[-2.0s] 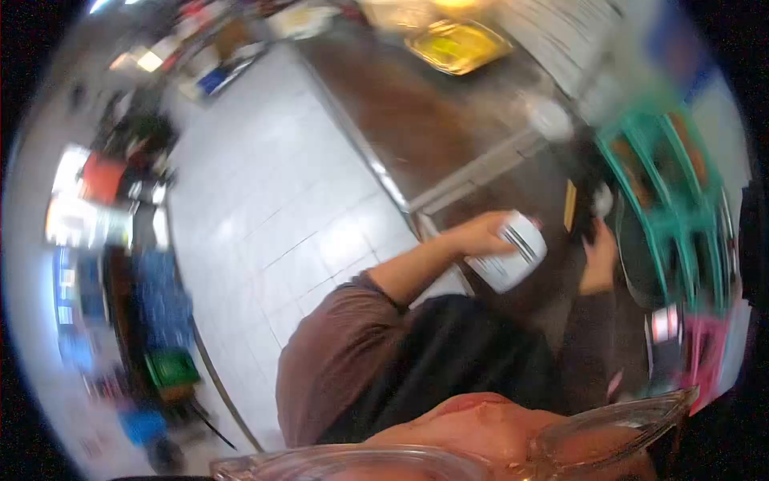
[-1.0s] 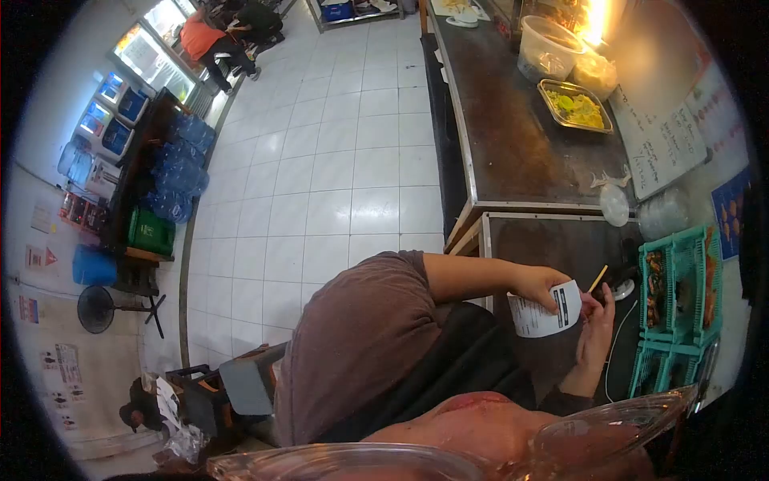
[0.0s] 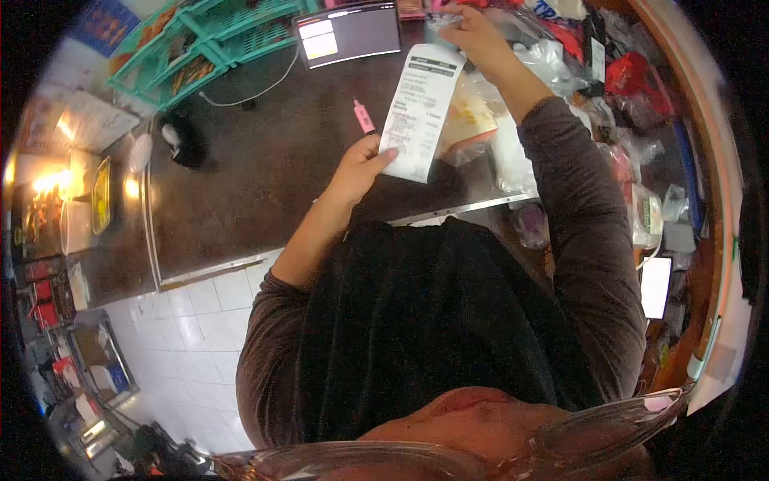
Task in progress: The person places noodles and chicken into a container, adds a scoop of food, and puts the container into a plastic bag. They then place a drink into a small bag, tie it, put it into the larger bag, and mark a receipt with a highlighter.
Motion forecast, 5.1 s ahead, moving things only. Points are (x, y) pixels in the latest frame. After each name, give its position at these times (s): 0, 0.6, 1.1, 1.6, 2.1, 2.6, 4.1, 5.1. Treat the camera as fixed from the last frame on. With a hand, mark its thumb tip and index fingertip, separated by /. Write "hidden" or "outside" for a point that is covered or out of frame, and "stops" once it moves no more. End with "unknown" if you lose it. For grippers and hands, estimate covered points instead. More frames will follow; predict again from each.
white order receipt: (421, 112) (422, 89) (431, 83) (427, 84) (430, 84) (432, 66) hidden hidden
clear plastic bag with food box: (466, 123) (466, 123) (455, 119) (449, 111) (451, 117) (455, 101) (661, 175) (657, 162)
left hand: (397, 153)/(401, 148) (391, 99)/(390, 107) (399, 91)/(392, 81) (406, 99)/(416, 81) (409, 105)/(414, 83) (430, 90)/(423, 57) (707, 119)/(701, 119) (679, 124)/(677, 122)
right hand: (441, 34)/(435, 20) (463, 55)/(464, 37) (460, 68)/(456, 58) (409, 61)/(405, 63) (417, 75)/(419, 74) (461, 17)/(468, 15) (515, 391)/(511, 393) (544, 366)/(538, 369)

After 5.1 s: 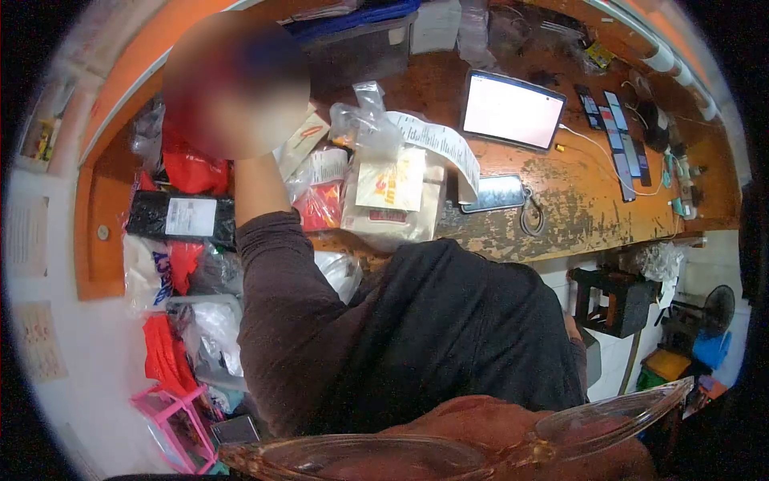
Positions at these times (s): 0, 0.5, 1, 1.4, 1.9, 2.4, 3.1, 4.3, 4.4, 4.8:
clear plastic bag with food box: (300, 138) (283, 125) hidden hidden hidden hidden hidden hidden hidden hidden
bunch of old paper receipts: hidden hidden hidden (670, 62) (667, 61) (668, 95) (675, 191) (664, 184) (680, 239) (679, 257)
left hand: (226, 90)/(225, 92) (241, 103)/(236, 101) (237, 117)/(224, 120) (632, 53)/(613, 29) (674, 73)/(674, 49) (696, 121)/(692, 114) (683, 182)/(683, 189) (679, 191)/(677, 187) (689, 233)/(689, 232) (671, 255)/(669, 248)
right hand: (553, 310)/(555, 312) (550, 311)/(549, 310) (614, 273)/(615, 273) (704, 154)/(705, 149) (704, 100)/(710, 91) (685, 121)/(693, 105) (681, 211)/(695, 200) (682, 267)/(686, 256) (690, 256)/(698, 245) (684, 264)/(687, 259)

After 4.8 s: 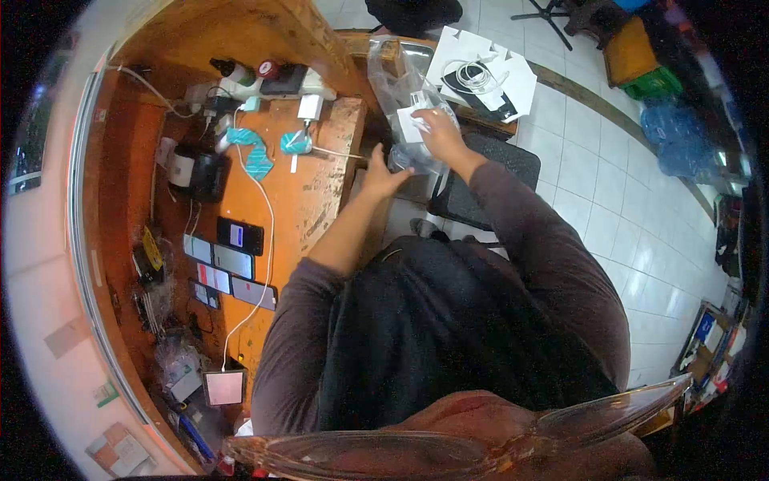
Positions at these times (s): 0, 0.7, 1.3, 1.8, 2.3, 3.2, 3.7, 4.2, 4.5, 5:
long printed receipt with QR code: (180, 168) (180, 168) (180, 168) (154, 170) (201, 237) (312, 391) outside outside (250, 464) (148, 382)
curled printed receipt with QR code: hidden hidden hidden hidden (212, 323) (315, 424) outside outside outside (272, 437)
left hand: (395, 160)/(385, 155) (412, 184)/(407, 181) (154, 210)/(151, 214) (135, 167)/(138, 163) (191, 293)/(195, 298) (291, 417)/(294, 414) outside outside (275, 480)/(278, 478) (256, 444)/(255, 443)
right hand: (423, 131)/(416, 117) (425, 115)/(426, 114) (232, 190)/(229, 180) (211, 185)/(199, 174) (190, 195)/(190, 188) (299, 411)/(296, 395) outside/(325, 480) outside (221, 441)/(215, 434) (122, 380)/(116, 381)

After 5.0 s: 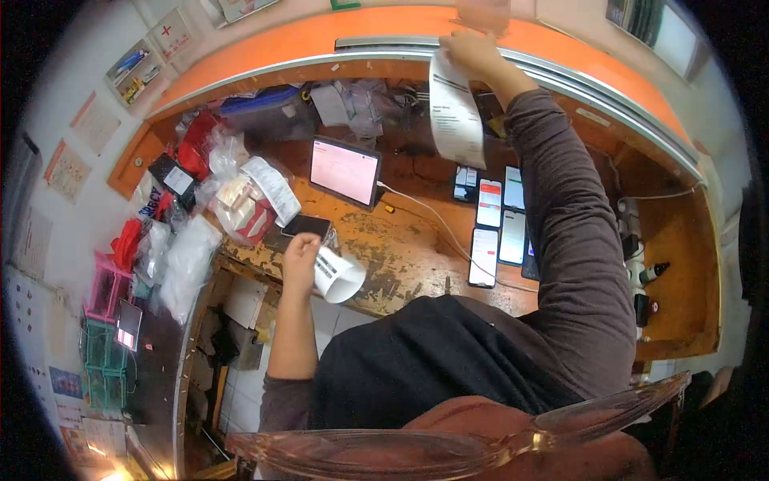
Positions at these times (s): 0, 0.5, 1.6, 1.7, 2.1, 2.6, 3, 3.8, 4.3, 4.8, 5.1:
long printed receipt with QR code: (455, 111) (435, 87) (424, 98) (418, 101) (419, 97) (423, 95) (367, 131) hidden hidden hidden hidden
curled printed receipt with QR code: (336, 275) (316, 318) (318, 325) (317, 327) (313, 331) (295, 310) (253, 335) (199, 375) (169, 352) stops
left hand: (317, 242)/(318, 241) (287, 289)/(288, 290) (289, 300)/(290, 301) (287, 302)/(289, 304) (282, 312)/(282, 310) (277, 310)/(274, 306) (237, 339)/(226, 330) (181, 390)/(170, 388) (160, 365)/(153, 366) (169, 353)/(163, 362) (169, 352)/(160, 367)
right hand: (451, 57)/(444, 43) (442, 60)/(445, 43) (428, 59)/(435, 48) (428, 57)/(437, 50) (429, 57)/(438, 53) (432, 41)/(440, 41) (267, 345)/(258, 331) (208, 364)/(205, 355) (172, 337)/(173, 339) (150, 344)/(149, 349) (138, 338)/(141, 337)

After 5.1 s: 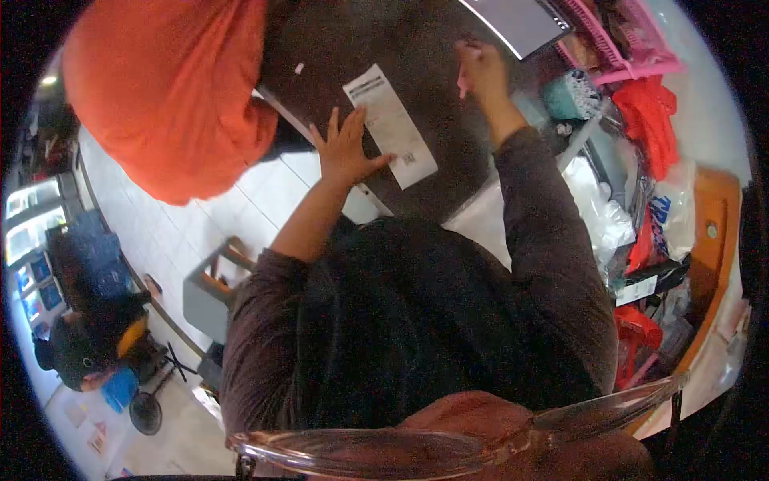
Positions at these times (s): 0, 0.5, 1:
pink highlighter: (464, 75) (416, 117) (408, 128)
right hand: (458, 52)/(459, 59) (402, 117)/(408, 113) (388, 127)/(391, 128)

